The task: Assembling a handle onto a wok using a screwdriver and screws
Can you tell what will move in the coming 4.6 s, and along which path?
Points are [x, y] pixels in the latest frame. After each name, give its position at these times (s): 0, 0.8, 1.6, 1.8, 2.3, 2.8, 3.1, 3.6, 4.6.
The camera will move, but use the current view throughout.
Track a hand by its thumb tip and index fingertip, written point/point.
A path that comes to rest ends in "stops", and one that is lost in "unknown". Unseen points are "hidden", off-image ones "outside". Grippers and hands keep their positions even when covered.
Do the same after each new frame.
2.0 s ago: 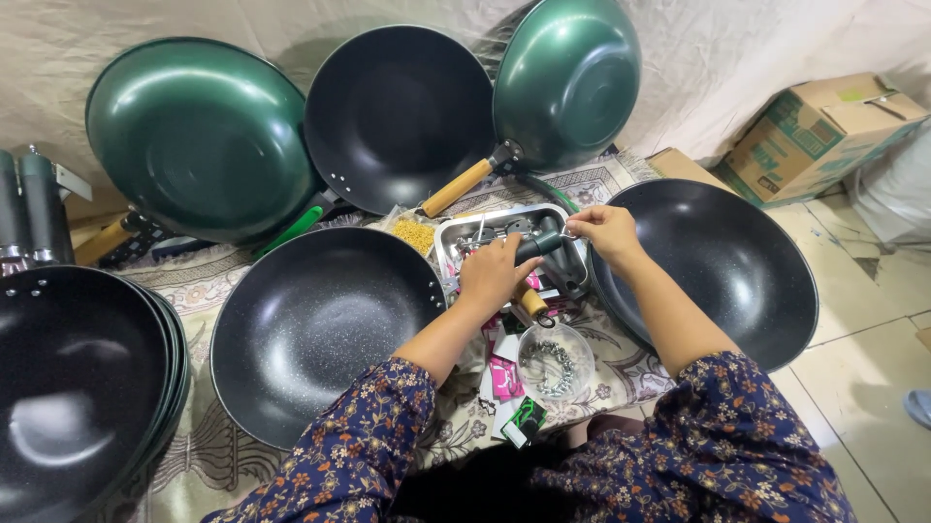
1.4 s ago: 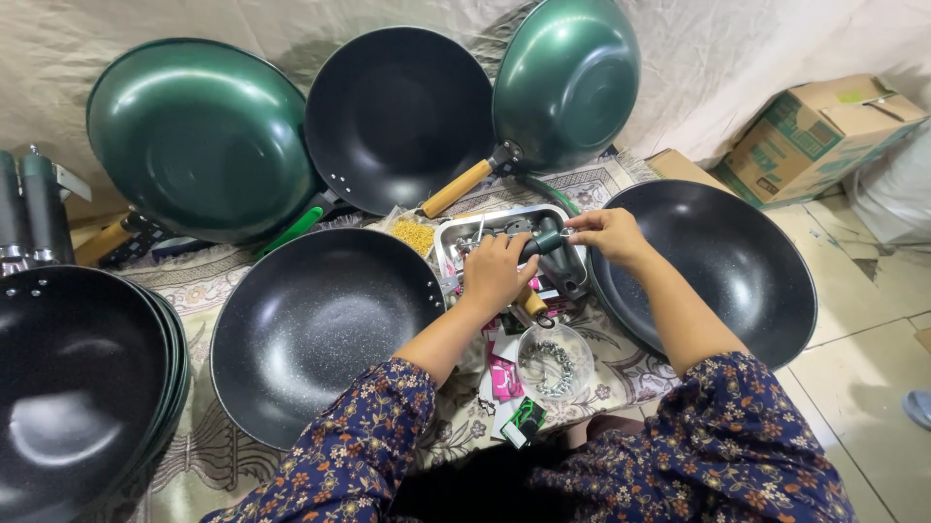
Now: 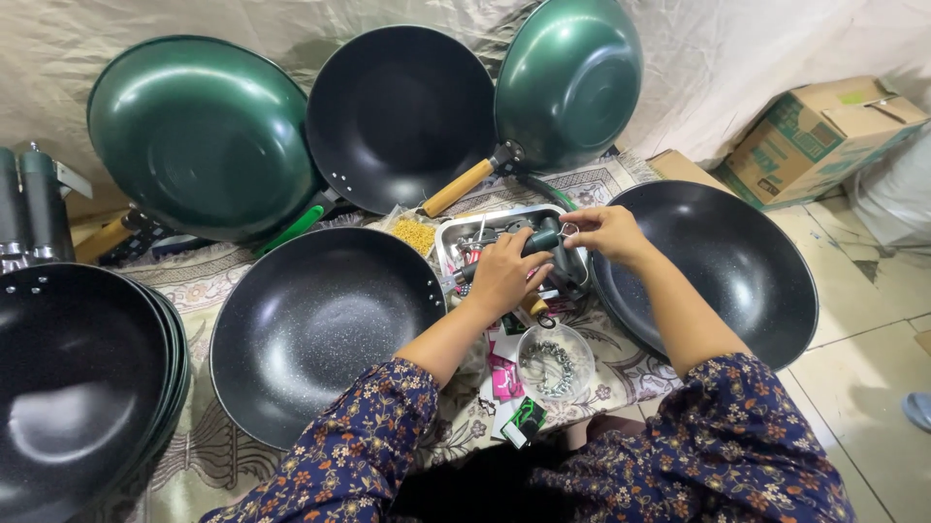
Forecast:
right hand: [563, 247]/[564, 218] [564, 225]/[563, 214] [574, 232]/[563, 213] [568, 232]/[562, 217] [562, 227]/[563, 218] [573, 229]/[561, 215] [568, 223]/[567, 217] [571, 238]/[566, 220] [568, 235]/[569, 223]

